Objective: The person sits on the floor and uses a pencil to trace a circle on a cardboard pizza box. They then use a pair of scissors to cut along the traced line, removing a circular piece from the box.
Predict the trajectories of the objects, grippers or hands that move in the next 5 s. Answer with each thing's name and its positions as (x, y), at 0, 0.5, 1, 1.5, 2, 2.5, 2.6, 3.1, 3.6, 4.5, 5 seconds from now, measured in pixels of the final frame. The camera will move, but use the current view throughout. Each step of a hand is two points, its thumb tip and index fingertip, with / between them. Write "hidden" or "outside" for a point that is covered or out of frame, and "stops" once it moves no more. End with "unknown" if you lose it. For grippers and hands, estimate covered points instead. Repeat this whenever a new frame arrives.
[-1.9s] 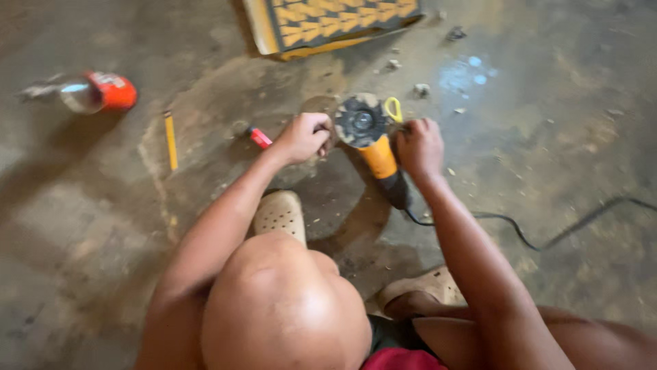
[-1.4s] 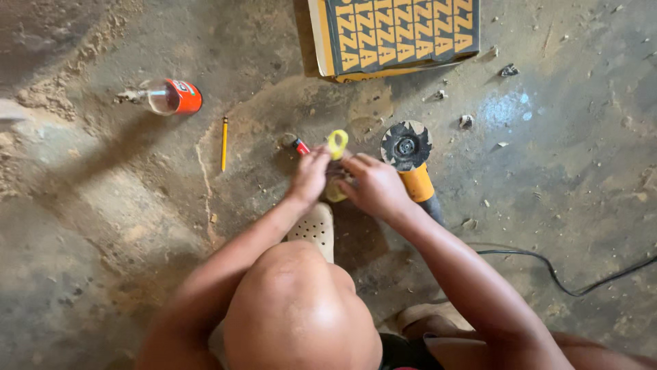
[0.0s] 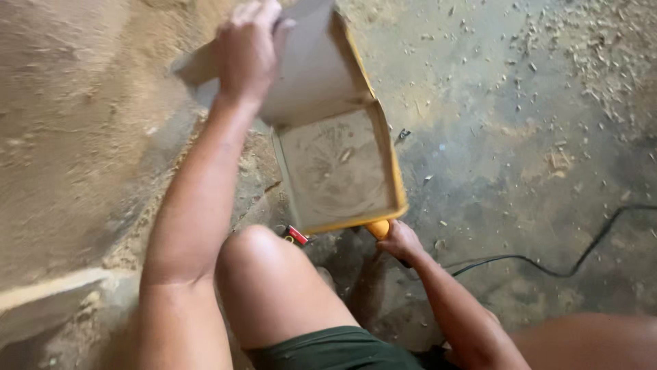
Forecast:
orange angle grinder: (379, 229) (453, 193) (458, 174) (416, 211) (398, 204) (401, 211) (401, 211) (392, 211) (384, 209) (396, 208) (395, 209)
cardboard pizza box: (320, 118) (369, 94) (362, 152) (415, 126) stops
yellow pencil: (239, 253) (239, 253) (239, 253) (239, 253) (239, 253) (239, 253) (239, 253) (239, 253) (239, 253) (269, 226) (367, 169)
left hand: (300, 12)/(281, 20) (259, 125)/(253, 107) (315, 222)/(310, 214) (371, 219)/(366, 220) (366, 193)/(350, 176) (356, 183)/(348, 181) (360, 188)/(349, 185) (401, 212)/(396, 208) (366, 241)/(368, 239) (389, 223)/(388, 225) (400, 211)/(393, 220)
right hand: (374, 239)/(385, 221) (437, 189)/(431, 196) (458, 181)/(451, 179) (424, 231)/(418, 214) (400, 228)/(411, 194) (397, 234)/(410, 199) (396, 233)/(409, 199) (395, 233)/(398, 221) (287, 262)/(268, 252) (292, 236)/(270, 231) (364, 179)/(363, 176)

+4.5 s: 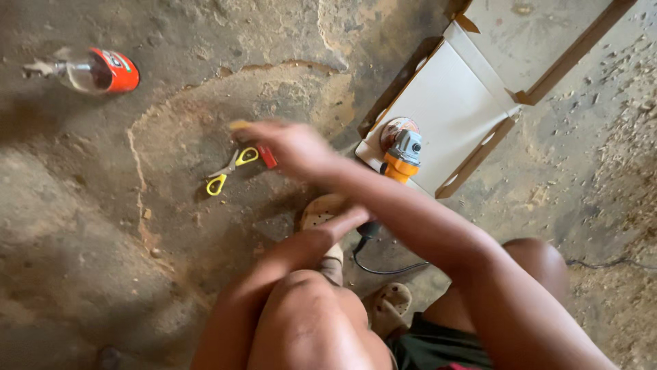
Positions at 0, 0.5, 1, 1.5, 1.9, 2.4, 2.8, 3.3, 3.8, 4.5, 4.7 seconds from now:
orange angle grinder: (397, 173) (393, 172) (393, 170) (390, 170) (383, 172) (380, 174) (386, 173) (395, 174) (393, 174) (390, 172) (386, 173)
yellow pencil: (242, 125) (406, 116) (417, 114) (428, 113) (440, 162) (426, 186) (466, 165) hidden hidden (460, 151) (426, 189)
left hand: (385, 188)/(372, 182) (402, 180)/(378, 178) (401, 178)/(378, 175) (397, 180)/(378, 182) (392, 178)/(372, 172) (389, 178)/(373, 174) (394, 180)/(380, 180) (404, 178)/(382, 177) (404, 179)/(381, 178) (399, 179)/(380, 177) (394, 178)/(381, 176)
right hand: (271, 156)/(242, 134) (395, 128)/(394, 120) (372, 135)/(380, 135) (416, 106)/(415, 107) (436, 148)/(435, 143) (419, 170)/(419, 163) (465, 154)/(457, 151) (381, 160)/(371, 155) (372, 140)/(371, 139) (458, 147)/(452, 145) (423, 179)/(419, 170)

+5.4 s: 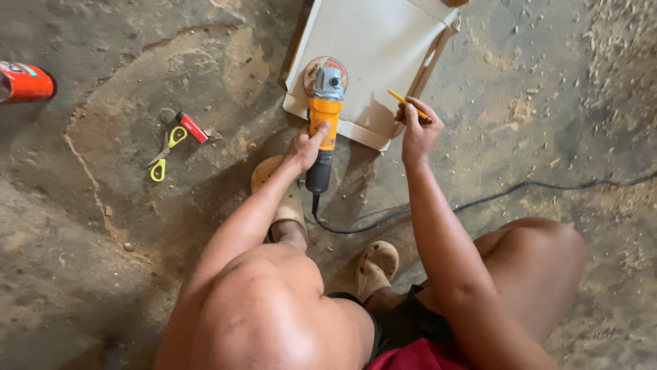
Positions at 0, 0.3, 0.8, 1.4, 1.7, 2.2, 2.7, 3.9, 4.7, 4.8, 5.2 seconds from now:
orange angle grinder: (324, 121) (325, 120) (352, 127) (354, 137) (356, 137) (357, 135) (357, 136) (353, 137) stops
yellow pencil: (409, 105) (395, 111) (440, 100) (442, 114) (436, 112) hidden hidden hidden (407, 115) (401, 126) (383, 150)
left hand: (328, 121)/(324, 123) (328, 120)/(326, 124) (362, 152)/(340, 135) (364, 157)/(346, 141) (366, 155)/(348, 142) (367, 154)/(350, 144) (367, 155)/(350, 143) (363, 157)/(348, 148) stops
right hand: (407, 97)/(404, 90) (394, 103)/(391, 98) (443, 98)/(441, 91) (444, 112)/(442, 106) (438, 112)/(435, 105) (352, 90)/(349, 84) (339, 85)/(338, 85) (352, 65)/(351, 65) (409, 99)/(403, 96) (404, 112)/(399, 108) (380, 133)/(380, 128)

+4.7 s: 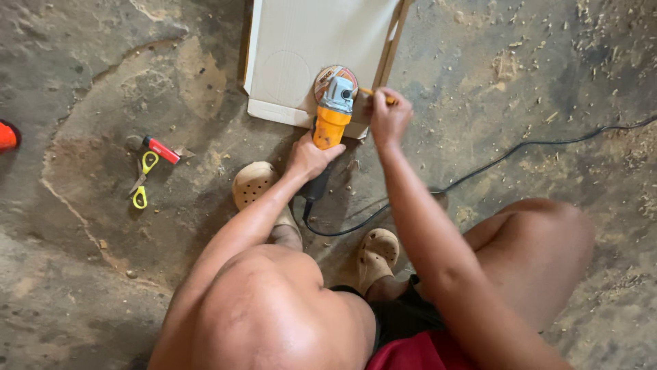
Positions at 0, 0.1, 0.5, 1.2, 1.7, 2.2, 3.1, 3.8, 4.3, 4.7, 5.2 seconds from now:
orange angle grinder: (330, 127) (328, 128) (328, 129) (333, 126) (335, 127) (335, 124) (323, 128) (323, 128) (321, 126) (185, 86) (142, 65)
yellow pencil: (377, 96) (374, 109) (359, 137) (329, 76) hidden hidden (360, 137) (359, 136) (397, 114) (417, 109) (404, 115)
left hand: (342, 147)/(324, 138) (342, 147)/(325, 138) (338, 149)/(325, 140) (346, 145)/(329, 135) (349, 144)/(331, 132) (348, 145)/(332, 134) (334, 150)/(318, 140) (334, 149)/(319, 139) (332, 146)/(324, 137) (219, 104)/(202, 95) (163, 53)/(165, 62)
right hand: (376, 78)/(370, 76) (374, 94)/(368, 89) (352, 120)/(352, 114) (327, 80)/(327, 74) (311, 107)/(310, 105) (297, 82)/(295, 82) (349, 127)/(348, 119) (354, 128)/(354, 117) (402, 110)/(400, 102) (412, 117)/(423, 96) (389, 125)/(394, 111)

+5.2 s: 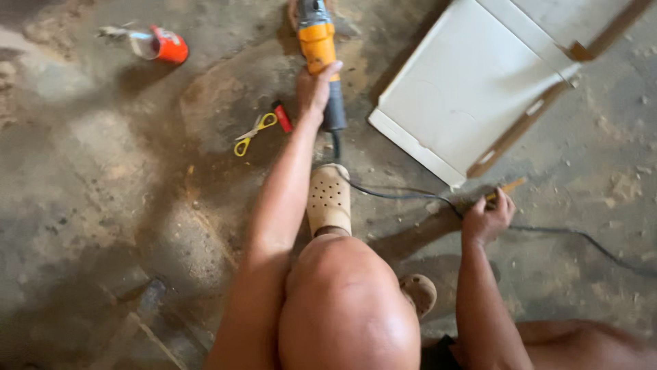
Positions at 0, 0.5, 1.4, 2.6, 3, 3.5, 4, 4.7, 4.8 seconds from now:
cardboard pizza box: (498, 64) (498, 64) (498, 64) (498, 64) (498, 64) (498, 64) (547, 66) (477, 154) (474, 152)
yellow-handled scissors: (254, 133) (254, 133) (414, 208) (423, 192) (421, 186) (469, 170) (456, 202) (390, 244) (387, 247)
left hand: (344, 52)/(333, 58) (256, 135)/(244, 114) (414, 203)/(420, 196) (425, 187)/(421, 183) (406, 118)/(401, 123) (450, 115)/(431, 108) (443, 82)/(420, 96) (410, 181)/(401, 164) (401, 187)/(395, 177)
right hand: (485, 192)/(498, 182) (494, 182)/(506, 171) (420, 213)/(414, 199) (424, 194)/(418, 179) (420, 190)/(420, 185) (490, 176)/(485, 183) (460, 206)/(450, 206) (394, 246)/(377, 250) (391, 250)/(377, 253)

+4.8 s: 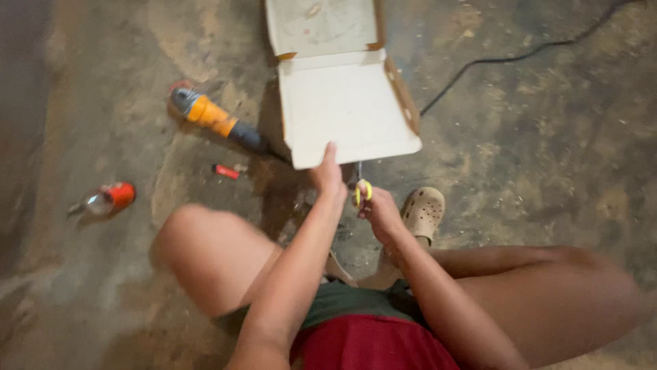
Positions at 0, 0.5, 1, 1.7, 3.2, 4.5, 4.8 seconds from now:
cardboard pizza box: (337, 76) (336, 88) (345, 106) (347, 110) (364, 109) (373, 99) (374, 100)
yellow-handled scissors: (361, 186) (357, 181) (364, 178) (367, 177) (379, 178) (380, 186) (385, 185)
left hand: (331, 141)/(325, 140) (330, 150)/(324, 148) (338, 160)/(329, 156) (341, 161)/(332, 157) (356, 167)/(351, 161) (341, 160)/(342, 161) (346, 172)/(345, 171)
right hand: (362, 184)/(358, 195) (357, 176)/(354, 188) (360, 178)/(358, 191) (359, 180)/(366, 192) (367, 175)/(368, 177) (369, 168)/(368, 171) (376, 166)/(373, 158)

